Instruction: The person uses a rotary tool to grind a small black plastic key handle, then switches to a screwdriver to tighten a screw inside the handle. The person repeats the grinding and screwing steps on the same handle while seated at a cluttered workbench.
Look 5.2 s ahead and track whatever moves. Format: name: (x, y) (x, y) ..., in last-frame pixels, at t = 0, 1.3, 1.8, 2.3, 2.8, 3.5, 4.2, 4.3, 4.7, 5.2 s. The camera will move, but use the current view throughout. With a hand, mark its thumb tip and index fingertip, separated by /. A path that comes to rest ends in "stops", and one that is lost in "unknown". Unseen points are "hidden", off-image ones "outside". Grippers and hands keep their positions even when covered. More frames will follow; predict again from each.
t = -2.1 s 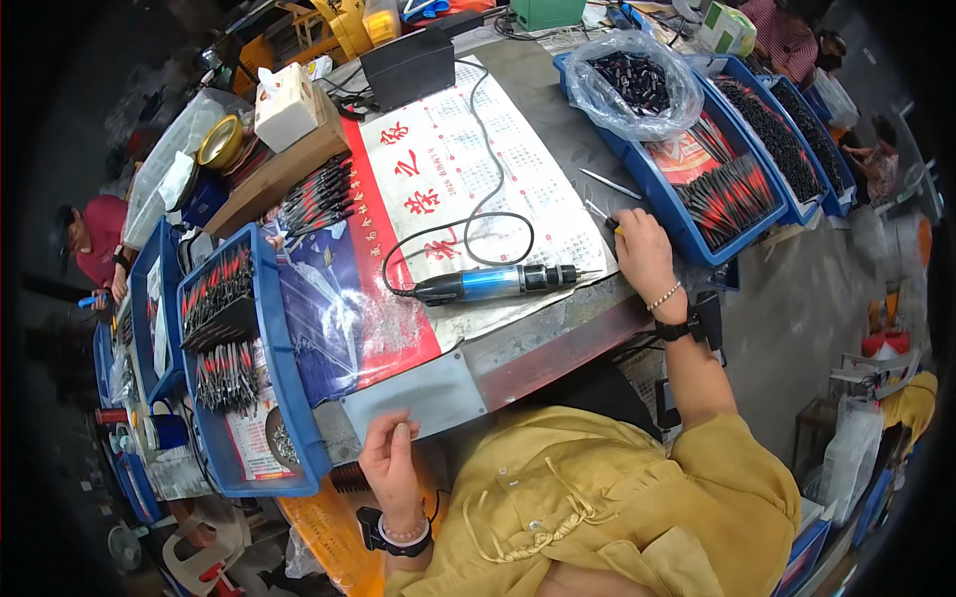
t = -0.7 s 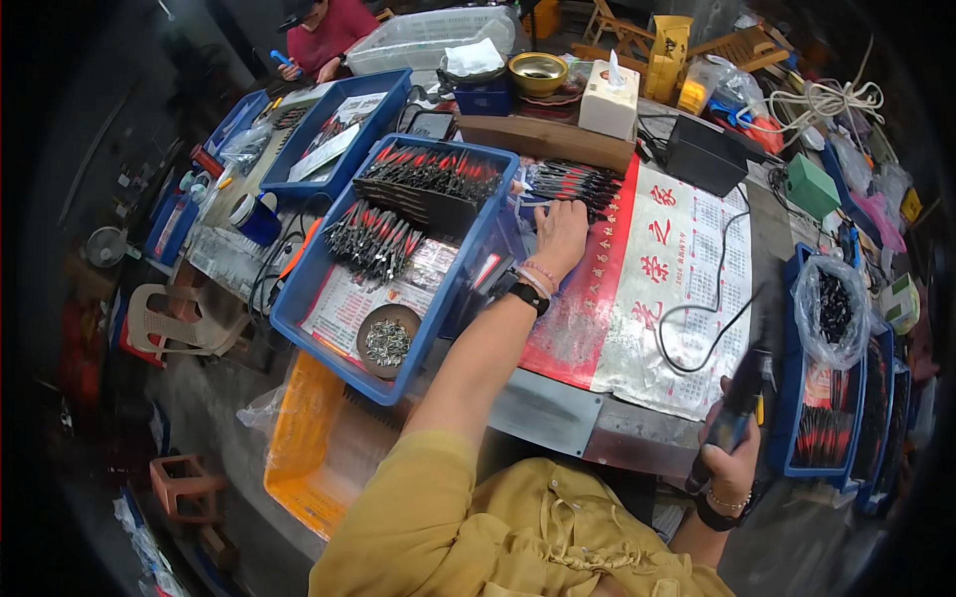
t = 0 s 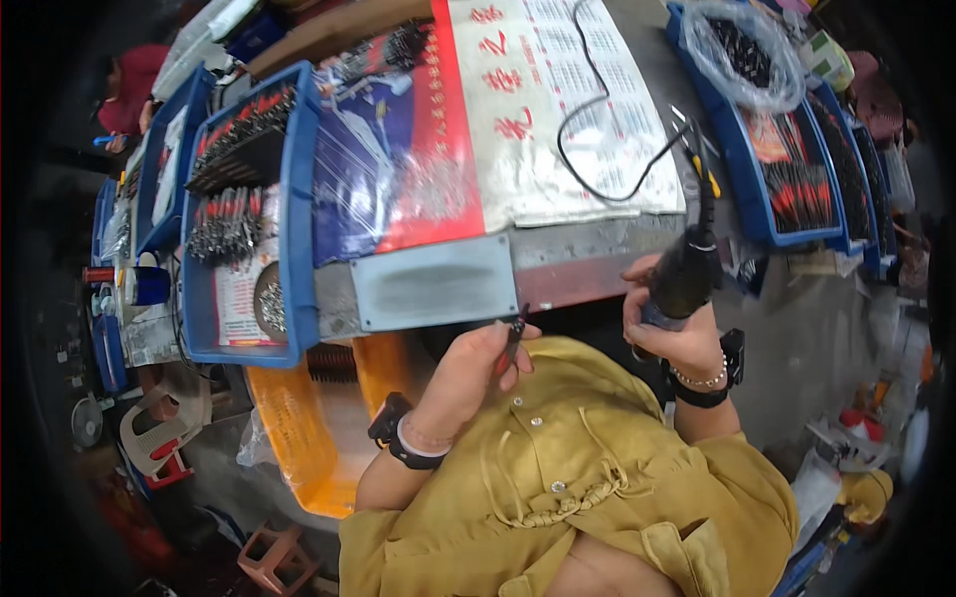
blue and black corded rotary tool: (680, 287) (604, 309) (602, 322) (606, 333) (557, 329) (530, 313) (542, 300) (547, 292) (567, 302) (562, 295)
black and red drawing compass: (512, 340) (549, 340) (553, 335) (562, 323) (566, 325) stops
left hand: (505, 324)/(534, 335) (535, 313)/(560, 328) (540, 314)/(566, 330) (562, 326)/(579, 325) (562, 326)/(578, 325) (567, 330)/(581, 329) (567, 330)/(576, 342) (566, 329)/(576, 337) stops
right hand: (624, 335)/(629, 275) (577, 347)/(578, 303) (577, 363)/(577, 320) (615, 406)/(650, 314) (558, 402)/(588, 339) (534, 376)/(562, 325) (554, 368)/(567, 303) (562, 368)/(574, 292) (571, 370)/(596, 311) (574, 366)/(589, 303)

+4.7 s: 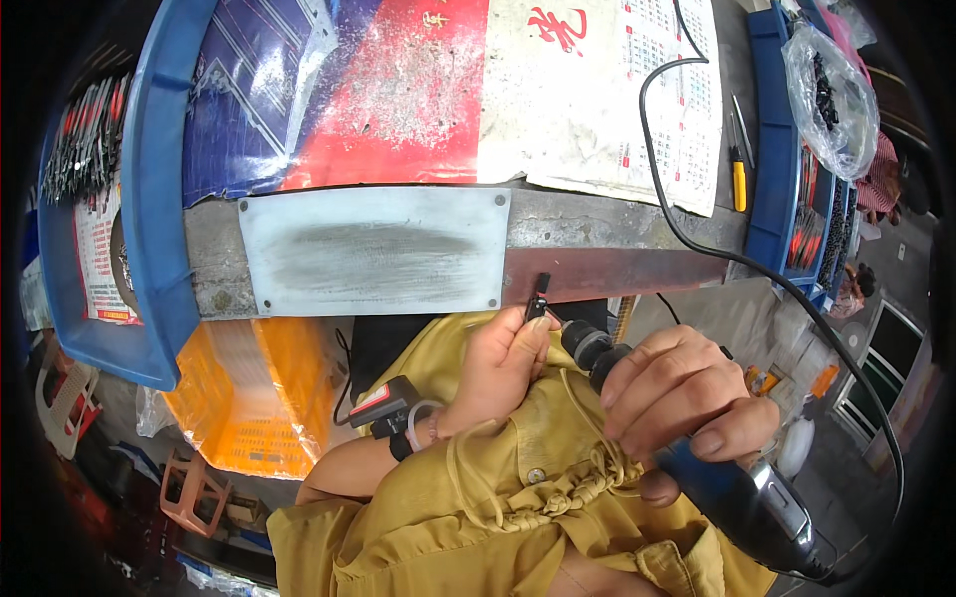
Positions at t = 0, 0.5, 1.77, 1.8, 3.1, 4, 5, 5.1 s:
blue and black corded rotary tool: (696, 463) (700, 458) (755, 269) (736, 265) (719, 266) (706, 255) (716, 304) (705, 312)
black and red drawing compass: (535, 309) (537, 311) (504, 363) (501, 363) (325, 96) (304, 75) stops
black and red drawing compass: hidden hidden hidden hidden hidden hidden (524, 25) (547, 235)
left hand: (543, 321)/(556, 327) (545, 322)/(557, 327) (514, 328)/(548, 350) (515, 329)/(548, 353) (332, 127)/(348, 79) outside (522, 17)/outside (548, 254)/(554, 189)
right hand: (635, 494)/(697, 442) (638, 487)/(698, 437) (733, 309)/(681, 215) (712, 307)/(660, 224) (701, 304)/(677, 202) (670, 305)/(649, 236) (666, 350)/(668, 276) (653, 356)/(656, 287)

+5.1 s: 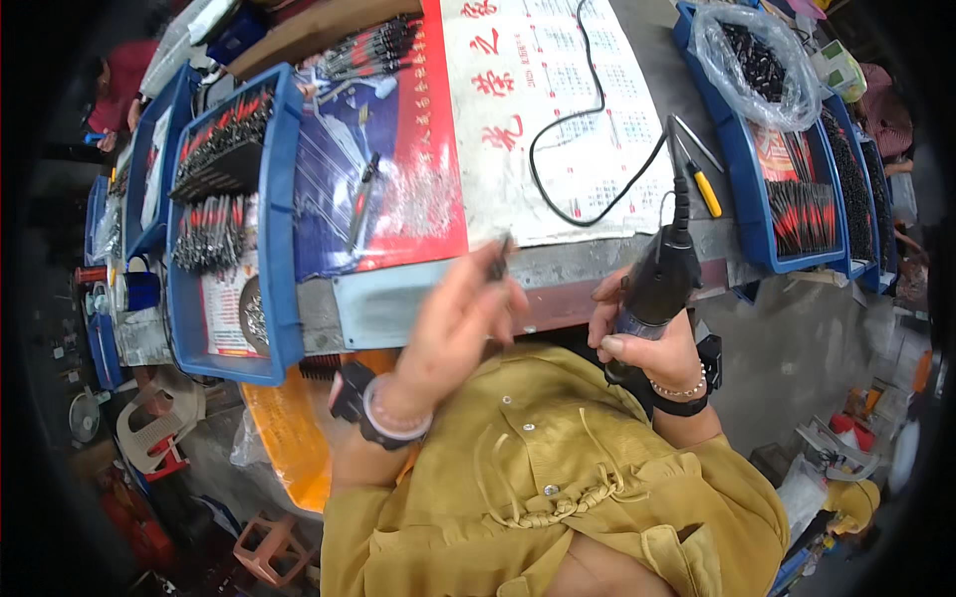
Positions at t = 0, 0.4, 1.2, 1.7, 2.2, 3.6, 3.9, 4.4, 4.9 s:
blue and black corded rotary tool: (650, 303) (605, 319) (595, 340) (635, 346) (576, 409) (549, 392) (570, 395) (570, 387) (560, 381)
black and red drawing compass: (497, 272) (522, 362) (529, 349) (533, 343) (537, 339) (542, 342) (537, 338) (538, 340) (546, 345)
left hand: (495, 282)/(501, 244) (520, 334)/(547, 355) (524, 337)/(553, 351) (536, 339)/(563, 343) (548, 348)/(564, 344) (550, 351)/(563, 355) stops
right hand: (605, 346)/(602, 295) (563, 355)/(571, 314) (558, 374)/(562, 325) (580, 379)/(598, 307) (547, 449)/(573, 388) (515, 415)/(539, 370) (551, 438)/(564, 365) (547, 427)/(563, 362) (528, 416)/(549, 361)

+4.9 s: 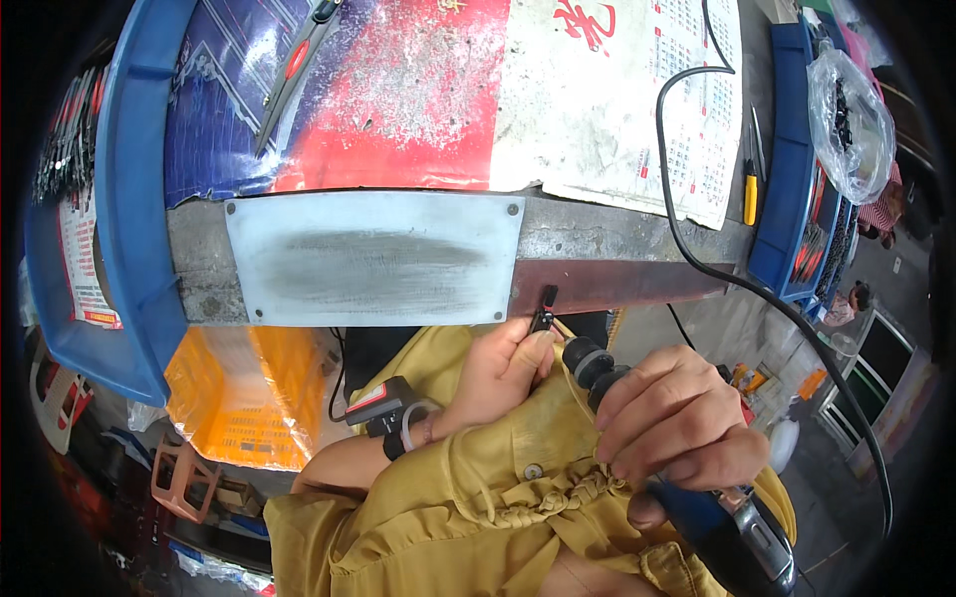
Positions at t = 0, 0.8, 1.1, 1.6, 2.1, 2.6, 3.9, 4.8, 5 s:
blue and black corded rotary tool: (687, 493) (693, 311) (648, 302) (713, 335) (719, 315) (708, 315) (619, 303) (688, 507) (681, 504)
black and red drawing compass: (542, 321) (523, 380) (543, 424) (344, 22) (313, 66) stops
black and red drawing compass: hidden hidden hidden hidden hidden hidden (520, 335) (538, 316) (539, 317)
left hand: (544, 334)/(558, 339) (514, 320)/(549, 355) (531, 356)/(561, 370) (352, 46)/(334, 19) outside outside (513, 299)/(539, 329) (542, 332)/(558, 327) (544, 333)/(560, 328)
right hand: (621, 514)/(681, 468) (638, 361)/(634, 280) (622, 349)/(579, 288) (658, 388)/(657, 307) (666, 361)/(673, 284) (659, 357)/(672, 291) (570, 341)/(579, 275) (628, 536)/(694, 500) (621, 533)/(684, 499)

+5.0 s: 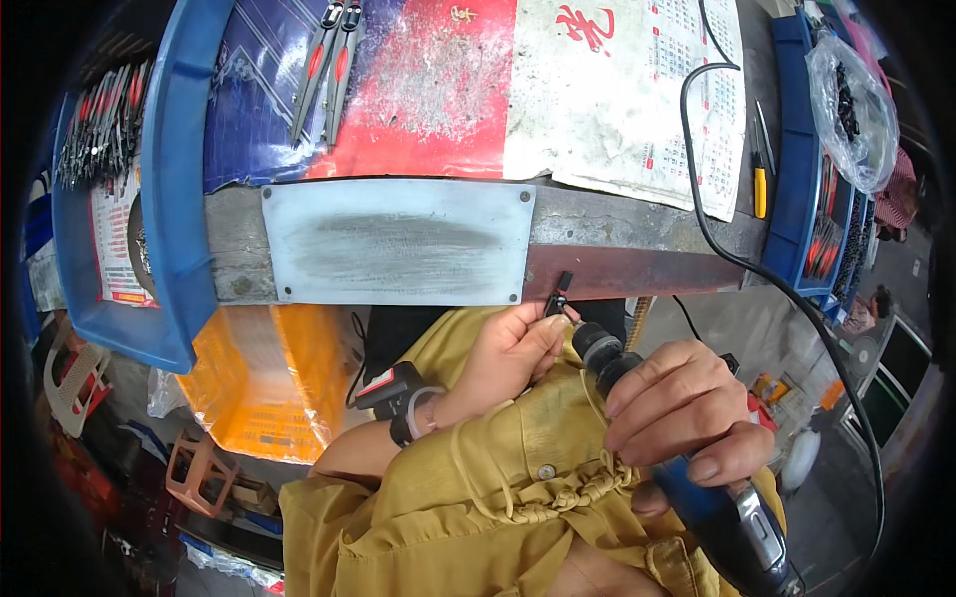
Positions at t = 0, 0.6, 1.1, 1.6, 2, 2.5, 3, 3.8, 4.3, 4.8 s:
blue and black corded rotary tool: (687, 475) (683, 477) (668, 473) (698, 468) (695, 469) (693, 462) (712, 432) (703, 450) (702, 453) (695, 457)
right hand: (627, 507)/(690, 468) (623, 501)/(668, 462) (614, 476)/(653, 448) (639, 499)/(712, 442) (638, 496)/(695, 450) (635, 494)/(699, 443) (660, 484)/(731, 408) (655, 489)/(708, 445) (656, 494)/(714, 450) (648, 489)/(689, 446)

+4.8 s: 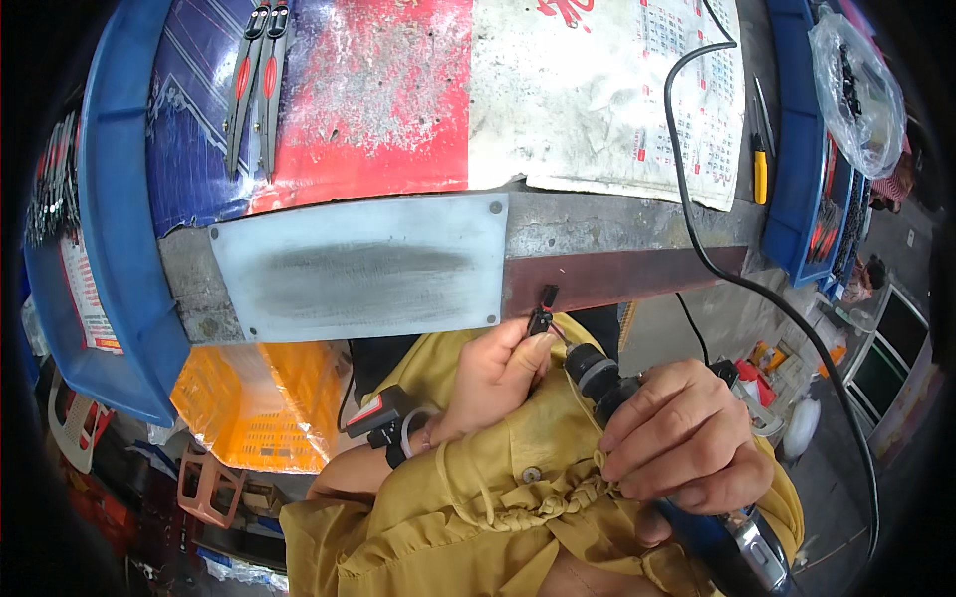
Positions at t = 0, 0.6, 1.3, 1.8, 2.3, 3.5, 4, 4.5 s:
blue and black corded rotary tool: (687, 507) (709, 483) (588, 28) (648, 68) stops
yellow-handled screwdriver: (759, 163) (759, 163) (759, 163) (754, 152) (702, 331) (548, 362) (549, 364) (522, 347)
black and red drawing compass: (539, 322) (537, 318) (472, 336) (493, 365) (505, 353) (469, 340) (466, 332) (450, 307)
left hand: (547, 336)/(558, 333) (547, 332)/(562, 331) (470, 353)/(464, 323) (513, 358)/(542, 318) (521, 361)/(538, 331) (484, 346)/(481, 305) (469, 336)/(469, 302) (457, 310)/(453, 285)
right hand: (638, 533)/(683, 491) (648, 523)/(714, 469) (554, 62)/(605, 16) (760, 154)/(771, 144) (706, 328)/(693, 286) (578, 395)/(569, 369) (564, 385)/(557, 366) (530, 374)/(514, 337)

